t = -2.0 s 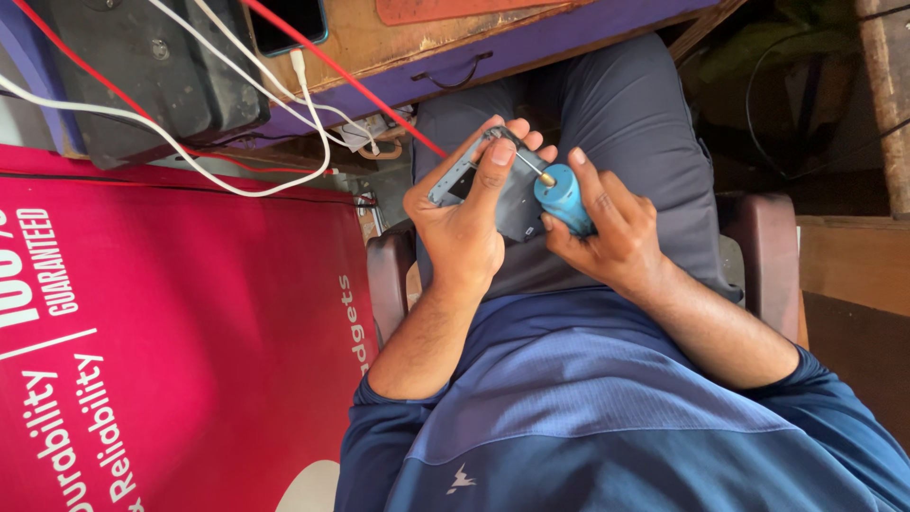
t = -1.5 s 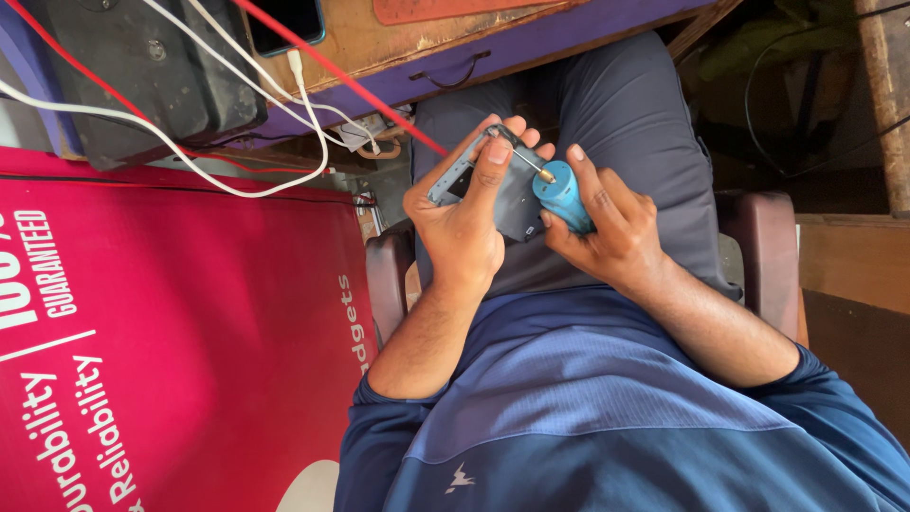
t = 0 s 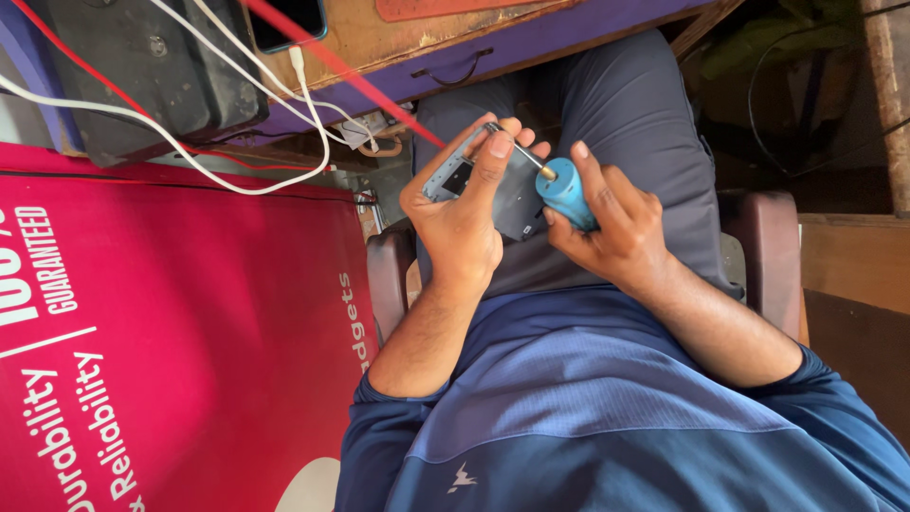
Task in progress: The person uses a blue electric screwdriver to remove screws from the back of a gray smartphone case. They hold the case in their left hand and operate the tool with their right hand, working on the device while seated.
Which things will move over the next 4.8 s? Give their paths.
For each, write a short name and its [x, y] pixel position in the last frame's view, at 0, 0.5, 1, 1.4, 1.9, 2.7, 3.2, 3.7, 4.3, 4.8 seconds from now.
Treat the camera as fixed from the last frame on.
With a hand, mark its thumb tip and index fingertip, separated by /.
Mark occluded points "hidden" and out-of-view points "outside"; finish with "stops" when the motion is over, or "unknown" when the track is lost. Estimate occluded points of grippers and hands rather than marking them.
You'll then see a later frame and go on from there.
gray phone back cover: [495, 186] [495, 186] [495, 187] [496, 183] [496, 184] [494, 185] [497, 185] [496, 185] [487, 160] [492, 167]
blue electric screwdriver: [567, 196] [568, 195] [565, 193] [567, 193] [565, 194] [562, 197] [563, 195] [563, 197] [590, 192] [561, 211]
left hand: [502, 143]/[496, 118] [488, 141]/[488, 113] [500, 142]/[496, 116] [496, 144]/[493, 109] [493, 137]/[496, 109] [499, 137]/[496, 115] [500, 142]/[502, 114] [506, 140]/[503, 116] [432, 132]/[454, 90] [438, 154]/[461, 91]
right hand: [554, 208]/[580, 147] [556, 206]/[579, 146] [554, 207]/[578, 147] [555, 203]/[577, 145] [551, 206]/[576, 147] [551, 209]/[574, 148] [549, 207]/[574, 145] [551, 210]/[574, 150] [604, 173]/[567, 129] [549, 228]/[570, 151]

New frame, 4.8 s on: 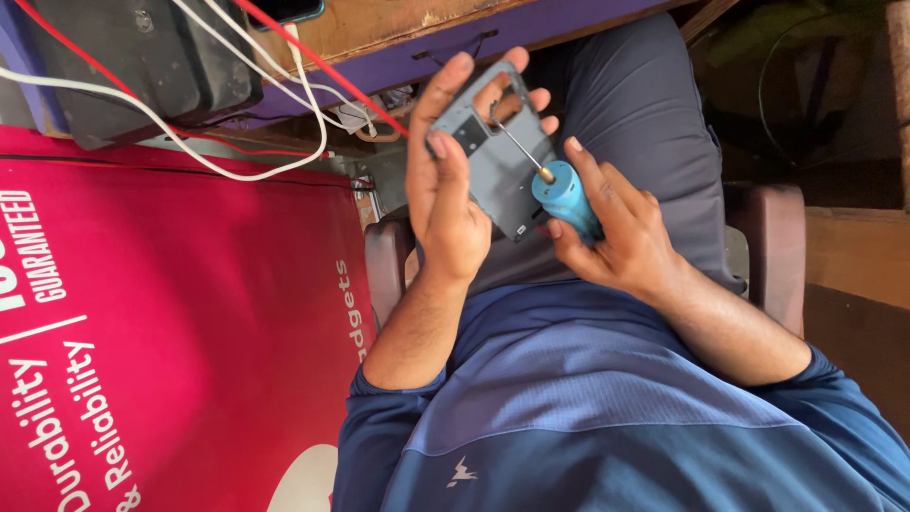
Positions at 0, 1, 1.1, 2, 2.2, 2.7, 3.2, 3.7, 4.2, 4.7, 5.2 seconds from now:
gray phone back cover: [498, 156] [477, 172] [474, 172] [471, 210] [462, 222] [412, 220] [361, 218] [317, 209] [351, 210] [408, 139] [463, 175]
blue electric screwdriver: [567, 203] [553, 218] [549, 221] [555, 222] [554, 222] [561, 233] [603, 200] [609, 195] [611, 190] [629, 192] [581, 206]
left hand: [442, 142]/[467, 76] [453, 136]/[455, 134] [443, 137]/[444, 139] [450, 149]/[442, 144] [447, 148]/[439, 140] [413, 145]/[409, 140] [317, 153]/[314, 148] [270, 161]/[277, 146] [260, 134]/[234, 129] [335, 145]/[279, 98] [431, 141]/[413, 94]
right hand: [554, 221]/[578, 141] [546, 233]/[564, 168] [544, 237]/[560, 172] [552, 241]/[560, 169] [553, 243]/[561, 170] [559, 260]/[552, 193] [624, 255]/[592, 145] [609, 246]/[598, 144] [614, 244]/[602, 135] [612, 219]/[625, 144] [566, 233]/[580, 157]

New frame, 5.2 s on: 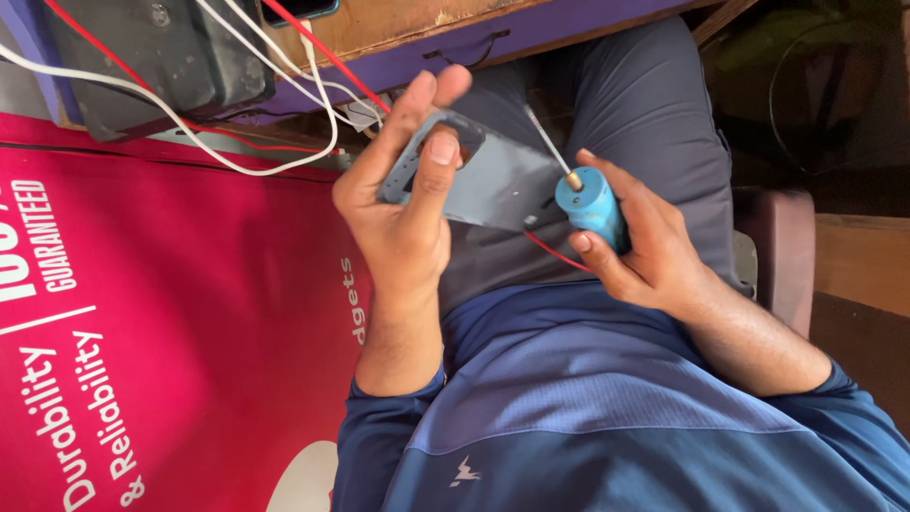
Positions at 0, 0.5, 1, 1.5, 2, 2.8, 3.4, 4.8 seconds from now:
gray phone back cover: [476, 174] [476, 180] [502, 165] [528, 166] [538, 161] [595, 65] [617, 78] [595, 76]
blue electric screwdriver: [593, 208] [587, 205] [587, 221] [564, 226] [565, 228] [573, 217] [572, 217] [565, 227]
left hand: [446, 139]/[429, 91] [434, 158]/[409, 102] [509, 171]/[495, 74] [538, 166]/[545, 105] [485, 166]/[535, 90] [496, 156]/[468, 85] [518, 162]/[528, 110] [506, 156]/[508, 101]
right hand: [577, 234]/[593, 159] [574, 233]/[590, 171] [574, 238]/[613, 165] [552, 243]/[592, 174] [553, 249]/[583, 175] [566, 236]/[592, 168] [566, 238]/[592, 171] [556, 248]/[580, 184]

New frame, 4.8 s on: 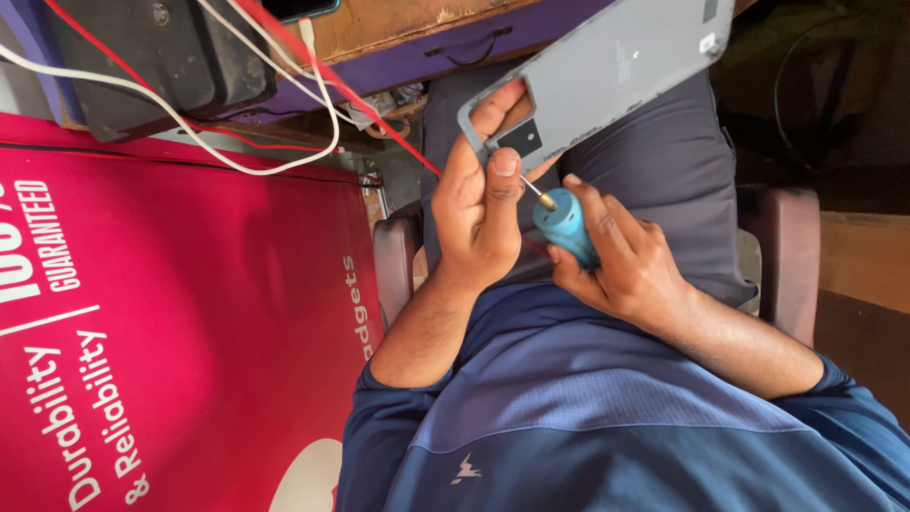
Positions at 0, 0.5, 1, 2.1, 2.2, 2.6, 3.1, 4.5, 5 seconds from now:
gray phone back cover: [597, 74] [582, 72] [565, 85] [495, 102] [488, 78] [507, 93] [484, 185] [473, 154] [474, 157]
blue electric screwdriver: [566, 226] [566, 227] [572, 220] [596, 222] [593, 216] [586, 226] [578, 231] [575, 208] [577, 209]
left hand: [507, 156]/[509, 99] [507, 159]/[500, 108] [513, 156]/[488, 114] [440, 120]/[391, 87] [430, 132]/[387, 108] [443, 133]/[394, 91] [478, 149]/[411, 71] [525, 144]/[514, 111] [528, 141]/[516, 111]
right hand: [558, 248]/[581, 183] [556, 248]/[580, 179] [562, 241]/[589, 174] [581, 245]/[593, 176] [578, 238]/[587, 173] [577, 248]/[588, 184] [572, 261]/[565, 199] [566, 227]/[589, 163] [566, 228]/[591, 163]

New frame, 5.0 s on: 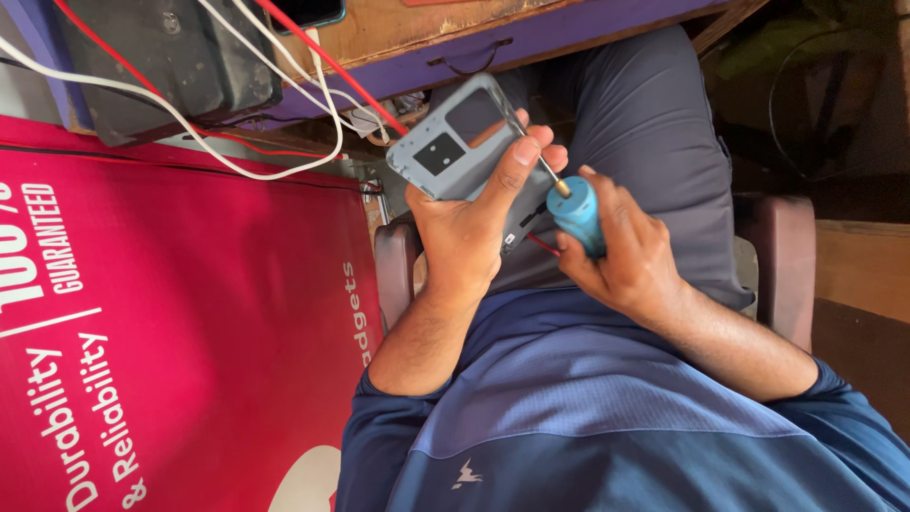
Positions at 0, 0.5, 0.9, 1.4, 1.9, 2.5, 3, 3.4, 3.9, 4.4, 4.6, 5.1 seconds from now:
left hand: [530, 147]/[517, 118] [521, 144]/[507, 113] [523, 144]/[507, 117] [528, 150]/[517, 118] [531, 151]/[517, 120] [531, 148]/[519, 120] [530, 149]/[518, 122] [531, 147]/[521, 121] [531, 147]/[525, 122] [531, 148]/[526, 126] stops

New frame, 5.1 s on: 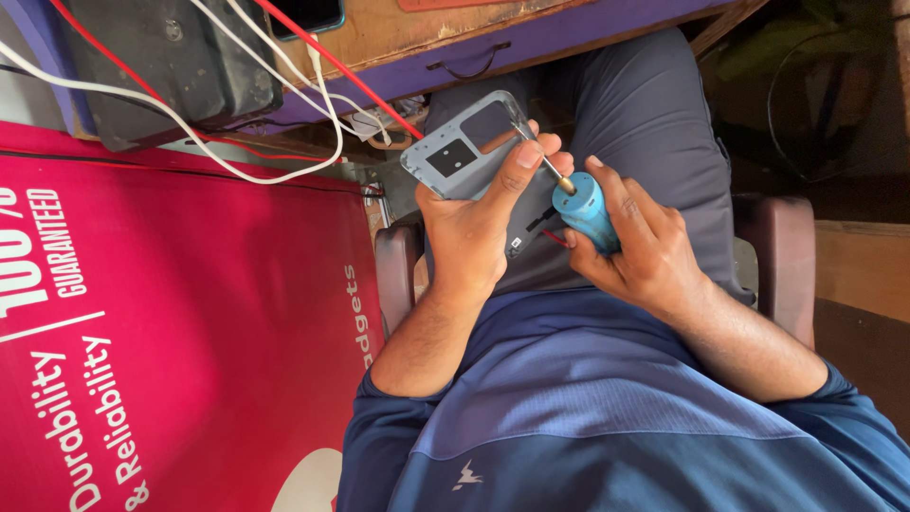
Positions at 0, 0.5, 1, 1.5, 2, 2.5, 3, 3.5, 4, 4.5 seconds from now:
gray phone back cover: [485, 171] [431, 134] [458, 142] [474, 139] [469, 134] [340, 161] [220, 174] [146, 223] [334, 143] [603, 78]
blue electric screwdriver: [584, 210] [581, 227] [603, 199] [587, 221] [578, 235] [629, 213] [640, 193] [656, 181] [681, 144] [691, 148]
left hand: [532, 148]/[526, 131] [338, 150]/[426, 93] [467, 145]/[420, 106] [494, 155]/[494, 131] [477, 147]/[474, 134] [351, 169]/[340, 158] [224, 194]/[77, 186] [105, 272]/[41, 225] [261, 178]/[215, 143] [555, 165]/[504, 130]
right hand: [573, 230]/[598, 161] [571, 248]/[580, 185] [580, 215]/[620, 146] [570, 245]/[573, 181] [562, 255]/[565, 189] [639, 267]/[631, 145] [648, 245]/[637, 126] [639, 224]/[673, 103] [653, 202]/[698, 57] [645, 139]/[702, 97]

